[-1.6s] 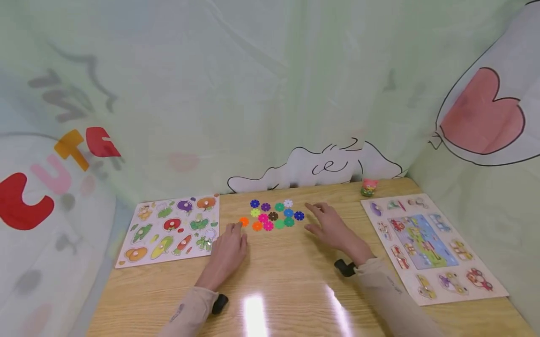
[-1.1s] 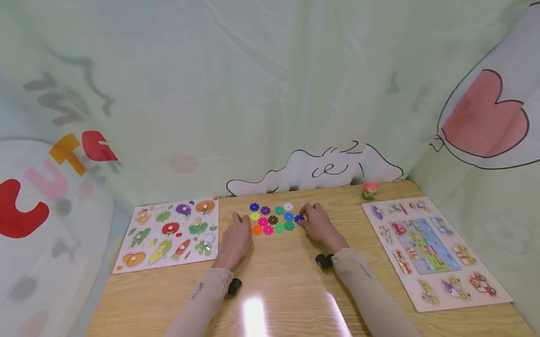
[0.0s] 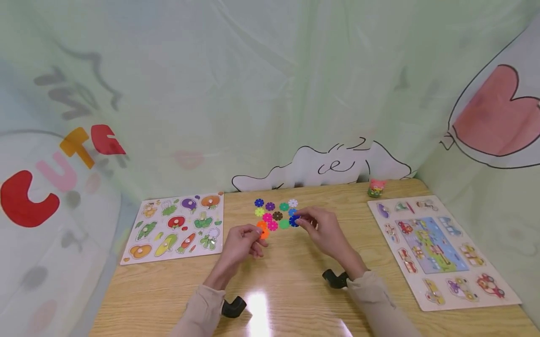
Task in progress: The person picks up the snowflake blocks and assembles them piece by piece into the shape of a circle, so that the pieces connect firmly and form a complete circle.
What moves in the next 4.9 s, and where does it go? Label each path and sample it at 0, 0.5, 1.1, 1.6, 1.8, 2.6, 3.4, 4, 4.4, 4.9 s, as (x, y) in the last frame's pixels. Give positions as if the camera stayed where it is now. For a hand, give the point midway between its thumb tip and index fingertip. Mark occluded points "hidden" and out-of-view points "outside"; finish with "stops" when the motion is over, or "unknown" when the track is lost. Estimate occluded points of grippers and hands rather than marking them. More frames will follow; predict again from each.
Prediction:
orange snowflake block: (264, 233) (267, 234) (271, 231) (274, 237) (274, 240) (270, 238) (252, 235) stops
dark blue snowflake block: (294, 221) (282, 226) (283, 228) (282, 232) (281, 234) (276, 230) (258, 226) (260, 228) stops
teal snowflake block: (294, 222) (294, 222) (294, 222) (294, 222) (294, 222) (294, 222) (297, 227) (288, 213) (279, 220) (276, 224)
left hand: (275, 233) (278, 234) (281, 231) (284, 235) (284, 237) (281, 237) (263, 233) stops
right hand: (309, 218) (297, 226) (298, 227) (297, 231) (296, 233) (306, 216) (305, 227) (298, 217) (292, 222) (287, 220)

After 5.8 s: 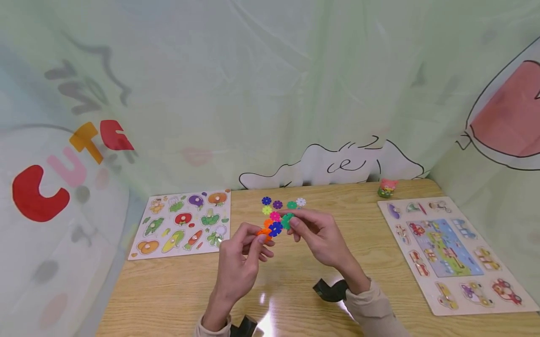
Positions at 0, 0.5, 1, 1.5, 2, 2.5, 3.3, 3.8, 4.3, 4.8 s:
orange snowflake block: (265, 234) (263, 235) (261, 238) (262, 240) (268, 255) (257, 252) (260, 254) (260, 254) (260, 258) (261, 262)
dark blue snowflake block: (276, 228) (275, 232) (273, 235) (272, 236) (271, 244) (258, 241) (258, 242) (258, 242) (258, 245) (259, 248)
teal snowflake block: (288, 221) (286, 225) (282, 228) (280, 228) (274, 232) (260, 230) (257, 229) (257, 229) (258, 231) (260, 234)
light green snowflake block: (292, 224) (292, 224) (292, 224) (292, 224) (292, 224) (292, 224) (299, 233) (287, 218) (270, 218) (268, 221)
left hand: (280, 235) (278, 238) (276, 241) (277, 243) (285, 238) (274, 234) (268, 232) (267, 231) (268, 232) (269, 235)
right hand: (298, 218) (296, 222) (293, 225) (289, 226) (289, 224) (307, 215) (308, 233) (301, 219) (286, 216) (285, 218)

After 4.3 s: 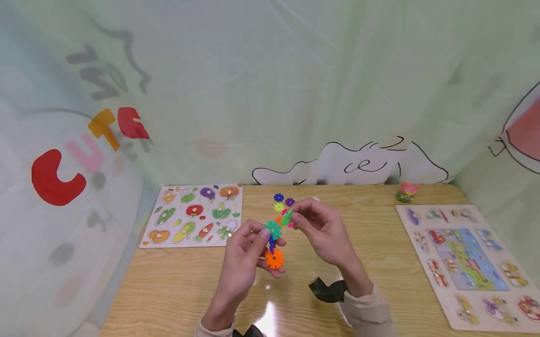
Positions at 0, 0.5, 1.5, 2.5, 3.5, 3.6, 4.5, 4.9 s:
orange snowflake block: (274, 258) (274, 262) (274, 262) (278, 245) (287, 244) (288, 249) (291, 265) (287, 271)
dark blue snowflake block: (273, 244) (273, 247) (271, 249) (269, 237) (276, 239) (278, 243) (283, 256) (280, 262)
teal snowflake block: (273, 230) (275, 233) (273, 235) (262, 228) (268, 231) (272, 234) (280, 244) (279, 250)
light green snowflake block: (287, 218) (285, 221) (277, 226) (260, 219) (267, 224) (271, 228) (281, 231) (281, 237)
pink snowflake block: (292, 225) hidden hidden (291, 223) (298, 210) (296, 207) (289, 220) (288, 227)
left hand: (283, 232) (284, 235) (283, 235) (272, 227) (276, 225) (280, 227) (290, 236) (290, 242)
right hand: (303, 217) (302, 218) (293, 223) (302, 225) (309, 210) (308, 207) (302, 213) (299, 221)

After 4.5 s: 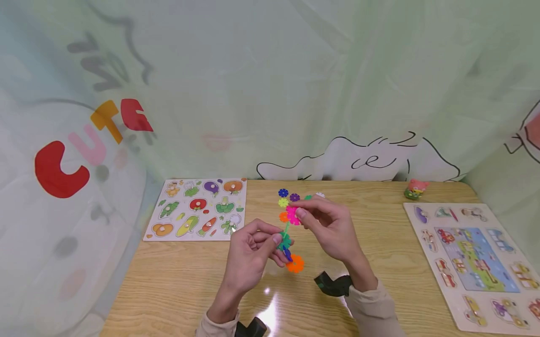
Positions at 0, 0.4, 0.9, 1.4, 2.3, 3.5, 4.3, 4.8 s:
orange snowflake block: (295, 264) (291, 269) (289, 272) (289, 271) (296, 253) (300, 267) (299, 276) (295, 279)
dark blue snowflake block: (288, 255) (284, 260) (283, 262) (283, 262) (285, 250) (288, 261) (288, 267) (283, 269)
teal snowflake block: (284, 242) (283, 248) (282, 250) (283, 250) (274, 243) (279, 251) (279, 256) (276, 258)
light green snowflake block: (286, 230) (286, 237) (285, 239) (285, 239) (272, 232) (278, 239) (279, 243) (276, 246)
pink snowflake block: (294, 217) (293, 225) (291, 227) (290, 227) (269, 220) (278, 226) (281, 230) (279, 233)
orange snowflake block: (284, 217) (284, 217) (284, 217) (284, 217) (284, 217) (296, 211) (290, 220) (287, 225)
left hand: (295, 234) (295, 240) (294, 243) (294, 241) (284, 221) (291, 227) (294, 232) (294, 233)
right hand: (308, 211) (304, 219) (303, 223) (301, 224) (299, 225) (310, 211) (306, 219) (302, 226)

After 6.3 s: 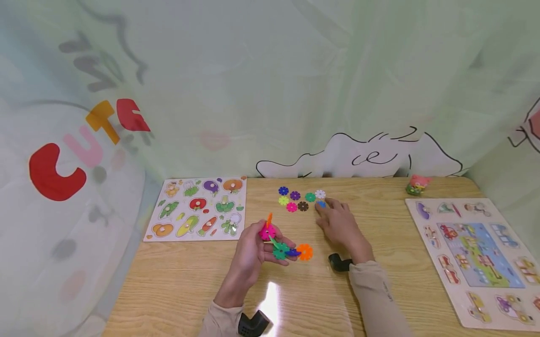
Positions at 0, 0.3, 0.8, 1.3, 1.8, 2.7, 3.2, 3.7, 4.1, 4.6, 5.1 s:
orange snowflake block: (305, 252) (305, 250) (306, 251) (307, 254) (309, 262) (304, 271) (299, 265) (297, 265) (297, 266) (294, 262) (292, 261)
dark blue snowflake block: (293, 253) (293, 252) (294, 253) (295, 256) (297, 262) (294, 269) (291, 267) (290, 268) (289, 268) (289, 266) (285, 266)
teal snowflake block: (281, 251) (281, 250) (282, 251) (283, 253) (286, 257) (283, 263) (283, 261) (284, 262) (284, 263) (284, 261) (279, 261)
light green snowflake block: (275, 242) (275, 242) (276, 242) (277, 243) (280, 247) (283, 253) (282, 255) hidden hidden hidden hidden
pink snowflake block: (267, 233) (267, 232) (269, 233) (271, 233) (275, 235) (285, 243) (286, 245) (287, 247) (287, 248) (286, 247) (281, 246)
orange snowflake block: (269, 221) (268, 220) (271, 219) (273, 221) (280, 223) (288, 231) (288, 232) (289, 234) (289, 235) (288, 234) (283, 232)
light blue snowflake block: (321, 204) (317, 216) (319, 218) (303, 207) (293, 212) (295, 218) (294, 217) (295, 220) (295, 220) (298, 221) (292, 218)
left hand: (284, 228) (282, 227) (285, 227) (287, 228) (294, 235) (300, 244) (300, 245) (302, 247) (300, 247) (300, 247) (296, 246)
right hand: (329, 211) (330, 217) (330, 219) (316, 207) (307, 208) (306, 214) (307, 212) (308, 215) (307, 217) (306, 225) (305, 217)

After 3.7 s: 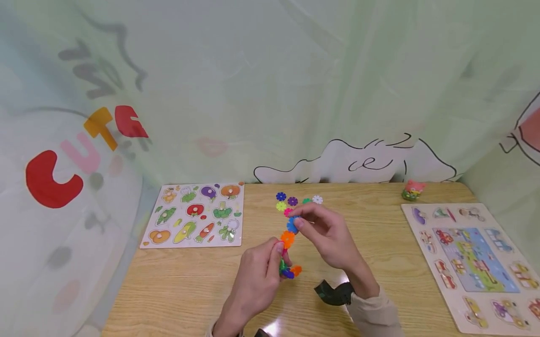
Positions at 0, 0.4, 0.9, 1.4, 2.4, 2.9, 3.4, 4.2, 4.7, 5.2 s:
orange snowflake block: (295, 271) (295, 271) (292, 267) (290, 267) (291, 285) (288, 275) (283, 273) (285, 279) stops
dark blue snowflake block: (288, 273) (287, 274) (286, 272) (283, 271) (279, 280) (275, 272) (271, 271) (272, 276) stops
teal snowflake block: (282, 268) (282, 268) (282, 267) (277, 267) (271, 272) (264, 268) (260, 266) (261, 270) stops
light green snowflake block: hidden hidden hidden hidden (268, 263) (259, 259) (256, 257) (257, 261) stops
pink snowflake block: (285, 253) (285, 253) (284, 253) (278, 252) (268, 250) (257, 246) (253, 244) (257, 248) stops
orange snowflake block: (287, 240) (286, 240) (286, 240) (281, 237) (271, 238) (259, 236) (255, 234) (258, 237) stops
light blue snowflake block: (293, 226) (292, 226) (296, 228) (290, 225) (277, 228) (265, 225) (259, 223) (263, 226) stops
white snowflake block: (317, 199) (317, 199) (317, 199) (317, 199) (317, 199) (317, 199) (317, 199) (332, 215) (296, 208) (280, 224)
left hand: (299, 253) (298, 252) (298, 252) (294, 251) (285, 235) (273, 232) (270, 226) (273, 230) stops
right hand: (305, 220) (305, 222) (304, 230) (302, 223) (295, 226) (306, 209) (331, 203) (340, 217) (311, 208) (295, 223)

